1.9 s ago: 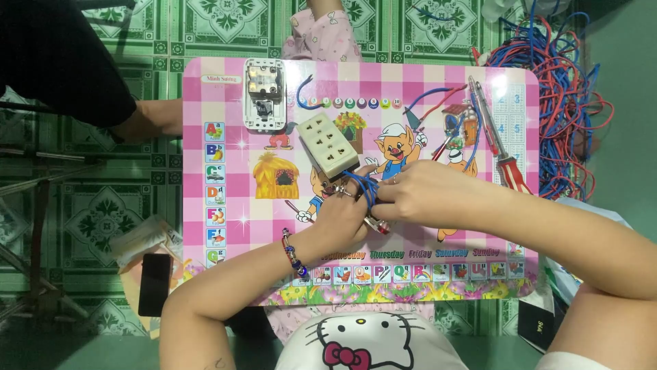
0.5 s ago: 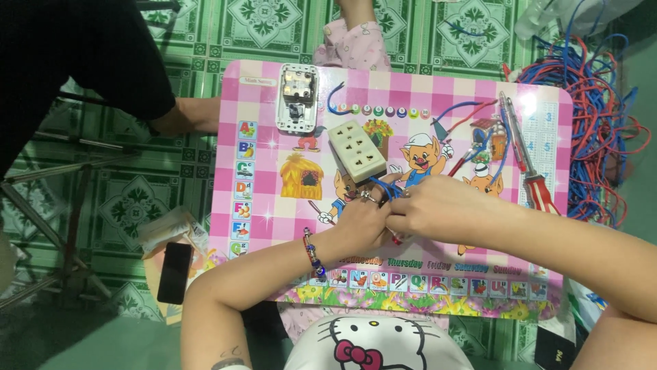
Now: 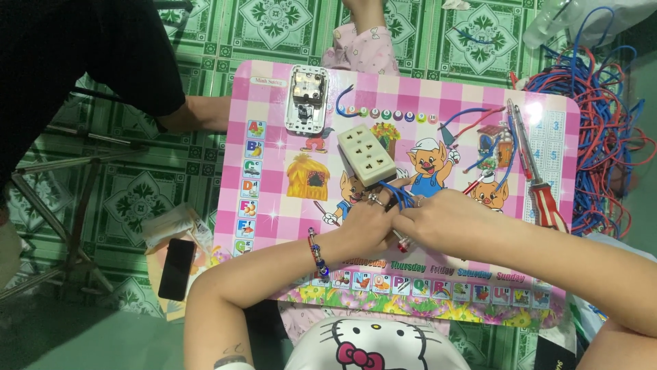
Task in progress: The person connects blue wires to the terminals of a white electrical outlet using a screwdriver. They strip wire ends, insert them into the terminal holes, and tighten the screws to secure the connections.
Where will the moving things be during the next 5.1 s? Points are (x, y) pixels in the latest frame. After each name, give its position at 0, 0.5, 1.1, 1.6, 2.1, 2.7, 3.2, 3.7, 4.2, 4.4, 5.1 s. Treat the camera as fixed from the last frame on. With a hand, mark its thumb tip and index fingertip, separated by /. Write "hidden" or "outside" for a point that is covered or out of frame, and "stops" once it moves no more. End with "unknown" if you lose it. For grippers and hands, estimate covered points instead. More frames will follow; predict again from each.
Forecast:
white electrical outlet with blue wires: (398, 228) (399, 225) (393, 222) (396, 219) (399, 224) (413, 215) stops
clear tester screwdriver with red cap: (469, 189) (466, 180) (460, 178) (466, 174) (404, 234) (487, 241) (442, 236) (451, 235) (442, 233) (443, 233) (448, 239)
left hand: (396, 230)/(398, 212) (403, 223)/(405, 199) (395, 226)/(400, 195) (391, 225)/(394, 195) (388, 231)/(394, 210) (403, 223)/(419, 189) stops
right hand: (419, 223)/(405, 224) (414, 225)/(405, 225) (411, 221)/(398, 216) (414, 225)/(408, 216) (403, 214)/(409, 220) (457, 249)/(498, 240) (439, 254)/(453, 246) (453, 248)/(469, 250) (447, 260)/(456, 255) (452, 257)/(476, 262) (443, 248)/(464, 253)

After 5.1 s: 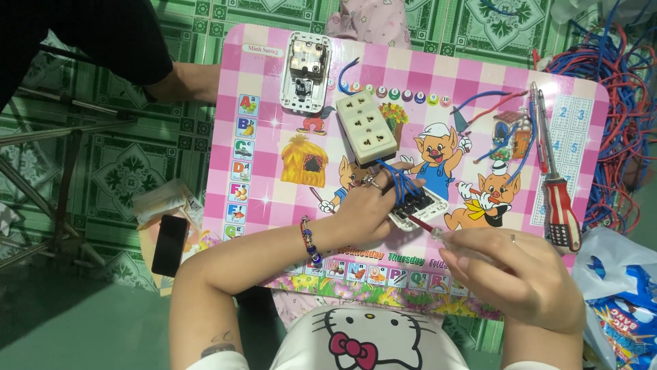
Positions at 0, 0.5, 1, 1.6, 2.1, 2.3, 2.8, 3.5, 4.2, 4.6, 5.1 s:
white electrical outlet with blue wires: (415, 205) (416, 206) (415, 208) (415, 208) (409, 219) (409, 222) (409, 226) (420, 216) (419, 216) (417, 211) (416, 222)
beige three-socket power strip: (365, 126) (367, 125) (368, 129) (367, 128) (371, 133) (371, 136) (374, 140) (377, 136) (374, 137) (373, 135) (385, 141)
clear tester screwdriver with red cap: (452, 244) (453, 248) (437, 244) (455, 269) (522, 211) (510, 195) (499, 196) (522, 157) hidden hidden (528, 196)
pink checkered cartoon lap table: (396, 174) (396, 174) (396, 174) (396, 174) (396, 174) (396, 174) (396, 174) (396, 174) (393, 181) (391, 186) (393, 171)
left hand: (396, 215)/(419, 179) (391, 216)/(421, 179) (394, 214)/(421, 180) (392, 214)/(421, 179) (396, 216)/(421, 185) (386, 220)/(422, 188) (393, 218)/(425, 190) (406, 216)/(431, 189) (402, 216)/(429, 187) (396, 216)/(429, 182) (392, 219)/(430, 204)
right hand: (445, 253)/(467, 260) (443, 264)/(455, 262) (442, 269)/(452, 270) (436, 281)/(450, 265) (431, 223)/(409, 201) (429, 228)/(409, 217) (426, 239)/(409, 227) (523, 170)/(523, 158) (592, 158)/(586, 169) (590, 162)/(584, 174) (501, 197)/(494, 185)

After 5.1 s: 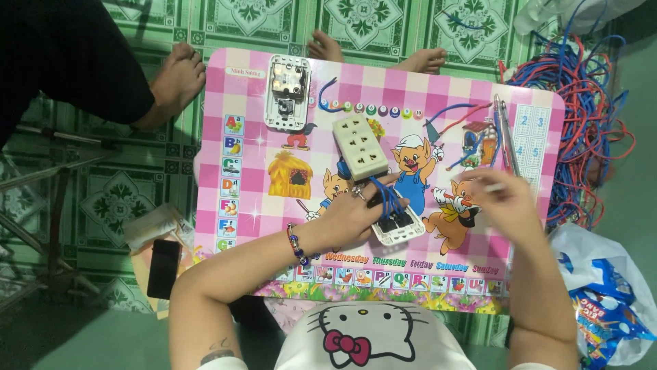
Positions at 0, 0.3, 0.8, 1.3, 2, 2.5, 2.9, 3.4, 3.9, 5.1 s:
white electrical outlet with blue wires: (393, 219) (384, 222) (383, 203) (370, 203) (363, 195) (361, 197) (363, 198) (362, 196) (362, 190) (368, 182)
beige three-socket power strip: (359, 145) (355, 153) (378, 135) (373, 136) (369, 132) (371, 129) (369, 133) (367, 132) (368, 130) (350, 113)
clear tester screwdriver with red cap: (493, 187) (408, 196) (416, 189) (397, 189) (394, 191) (397, 197) (406, 195) (387, 204) (415, 189) (391, 200)
left hand: (372, 217)/(405, 201) (366, 215)/(382, 207) (380, 189)/(384, 186) (361, 240)/(372, 195) (362, 208)/(360, 202) (359, 203)/(358, 198) (361, 205)/(357, 200) (363, 210)/(358, 197) (358, 201)/(354, 195) (311, 162)/(312, 147)
right hand: (469, 190)/(462, 179) (389, 217)/(391, 212) (390, 200)/(397, 188) (380, 201)/(386, 197) (378, 200)/(376, 199) (379, 192)/(376, 193) (389, 198)/(383, 197) (370, 206)/(373, 205) (391, 199)/(389, 190) (373, 208)/(372, 194)

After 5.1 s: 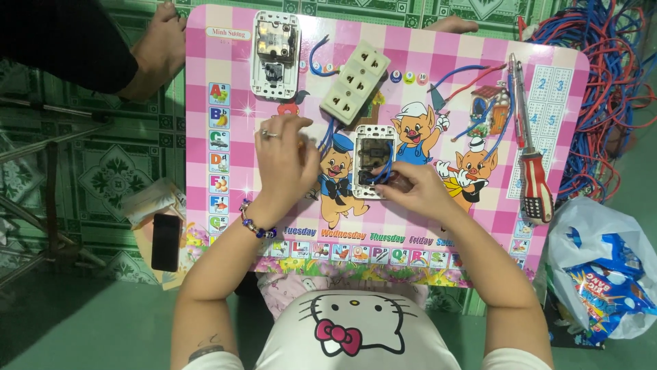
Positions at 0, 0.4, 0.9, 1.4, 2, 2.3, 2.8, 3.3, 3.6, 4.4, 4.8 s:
white electrical outlet with blue wires: (374, 161) (376, 160) (372, 158) (377, 160) (385, 155) (381, 150) (382, 151) (370, 169) (370, 175) stops
left hand: (311, 141)/(312, 124) (377, 182)/(375, 179) (374, 181)/(378, 163) (381, 213)/(387, 160) (376, 209)/(394, 159) (372, 209)/(391, 162) (370, 213)/(389, 166) (354, 222)/(376, 189) (231, 216)/(212, 182) (192, 205)/(214, 200) (189, 209)/(182, 201)
right hand: (379, 189)/(378, 174) (383, 190)/(387, 178) (386, 192)/(386, 176) (567, 197)/(583, 200) (558, 189)/(545, 193) (556, 187)/(544, 190) (555, 183)/(545, 189) (564, 167)/(558, 178) (575, 173)/(567, 188) (559, 167)/(547, 183) (554, 179)/(537, 188)

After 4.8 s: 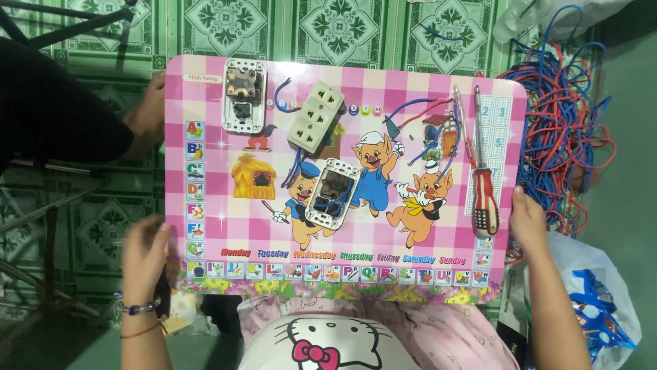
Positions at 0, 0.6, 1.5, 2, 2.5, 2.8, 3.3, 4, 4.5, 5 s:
white electrical outlet with blue wires: (333, 193) (361, 182) (373, 183) (376, 193) (375, 192) (374, 191) (381, 194) (360, 194) (346, 204) (344, 210)
clear tester screwdriver with red cap: hidden (498, 231) (449, 181) (465, 182) (464, 182) (451, 185) (451, 191) (423, 195) (407, 210) (412, 206)
left hand: (164, 228)/(159, 221) (350, 195)/(353, 148) (369, 209)/(388, 200) (348, 197)/(372, 172) (355, 200)/(374, 177) (366, 202)/(375, 175) (368, 200)/(374, 175) (367, 205)/(370, 175) (365, 213)/(368, 187) (372, 215)/(376, 188)
right hand: (518, 190)/(507, 201) (525, 218)/(525, 181) (461, 171)/(453, 170) (455, 179)/(453, 173) (426, 184)/(429, 178) (415, 185)/(419, 181) (420, 190)/(426, 188) (391, 194)/(395, 191) (385, 205)/(393, 199) (394, 204)/(399, 201)

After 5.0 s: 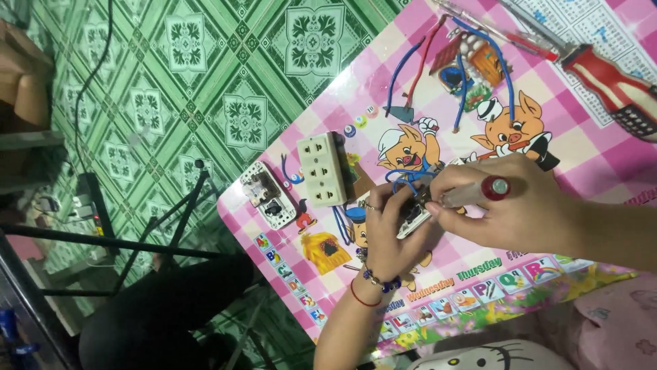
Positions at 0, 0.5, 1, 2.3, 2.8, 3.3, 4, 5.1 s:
white electrical outlet with blue wires: (416, 209) (411, 214) (408, 198) stops
clear tester screwdriver with red cap: (465, 195) (459, 204) (479, 191) (485, 222) (470, 234) (471, 231) (488, 227) (488, 220)
left hand: (434, 219)/(415, 186) (432, 218)/(410, 185) (427, 216)/(408, 181) (427, 219)/(404, 186) (427, 219)/(404, 186) (424, 218)/(404, 186) stops
right hand: (437, 209)/(441, 201) (432, 201)/(433, 209) (439, 204)/(433, 199) (423, 221)/(434, 218) (415, 220)/(425, 224) (418, 219)/(427, 224) (437, 220)/(436, 208) (485, 241)/(488, 219)

